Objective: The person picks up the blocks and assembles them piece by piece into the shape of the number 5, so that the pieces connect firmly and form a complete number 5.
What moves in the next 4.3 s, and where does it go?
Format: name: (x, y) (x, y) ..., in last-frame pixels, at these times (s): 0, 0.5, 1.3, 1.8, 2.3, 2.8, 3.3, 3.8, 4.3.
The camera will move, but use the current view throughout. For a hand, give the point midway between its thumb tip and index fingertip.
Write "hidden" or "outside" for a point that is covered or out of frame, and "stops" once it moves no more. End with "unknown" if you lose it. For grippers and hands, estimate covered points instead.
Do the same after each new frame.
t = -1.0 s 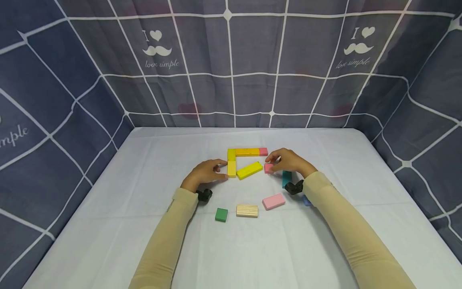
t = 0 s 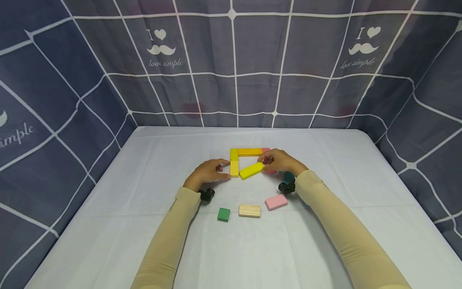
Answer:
right hand: (260, 167) (261, 168) (269, 170) (272, 171) (272, 172) (271, 172) (271, 170) (276, 166) (287, 164)

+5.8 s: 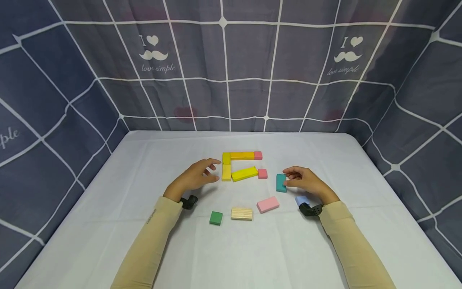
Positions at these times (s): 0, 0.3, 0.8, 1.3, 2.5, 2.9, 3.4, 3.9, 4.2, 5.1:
teal rectangular block: (281, 183) (281, 183) (281, 183) (282, 183) (276, 185) (274, 187) (270, 188) (268, 187) stops
left hand: (218, 171) (217, 181) (218, 203) (211, 221) stops
right hand: (284, 179) (285, 181) (284, 183) (285, 184) (280, 186) (277, 187) (273, 189) (271, 188) (269, 189) (267, 187)

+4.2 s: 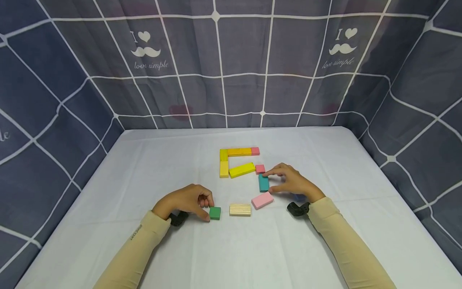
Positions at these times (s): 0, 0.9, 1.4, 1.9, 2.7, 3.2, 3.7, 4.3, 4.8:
right hand: (266, 185) (264, 183) (264, 182) (265, 181) (273, 186) (270, 194) (267, 198) stops

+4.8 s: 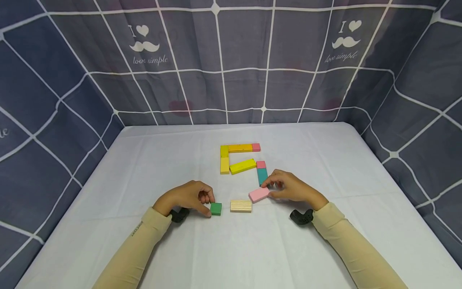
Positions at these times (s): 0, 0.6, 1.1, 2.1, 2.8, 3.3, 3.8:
right hand: (265, 194) (266, 193) (266, 193) (265, 192) (263, 187) (256, 196) (249, 204)

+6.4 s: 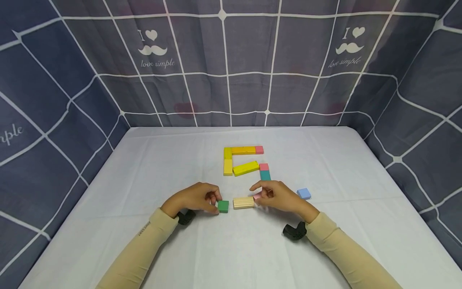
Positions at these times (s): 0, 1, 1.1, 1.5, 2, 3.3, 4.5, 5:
light blue square block: (304, 193) (304, 193) (304, 193) (304, 193) (304, 193) (302, 193) (275, 185) (268, 184)
right hand: (252, 199) (284, 181) (287, 180) (296, 180) (302, 189) (307, 196) (278, 187) (271, 187)

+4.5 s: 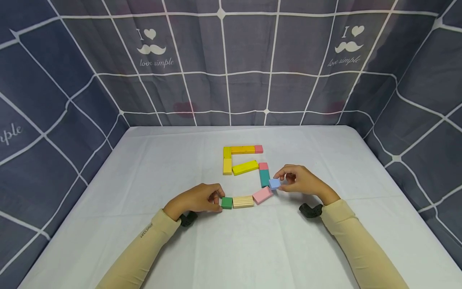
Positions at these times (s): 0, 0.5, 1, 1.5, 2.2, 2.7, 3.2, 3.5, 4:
light blue square block: (274, 184) (267, 184) (259, 183) (251, 183) (242, 187) stops
right hand: (277, 186) (270, 186) (262, 186) (252, 186) (243, 188) (242, 189) (243, 184) (249, 179) (265, 184)

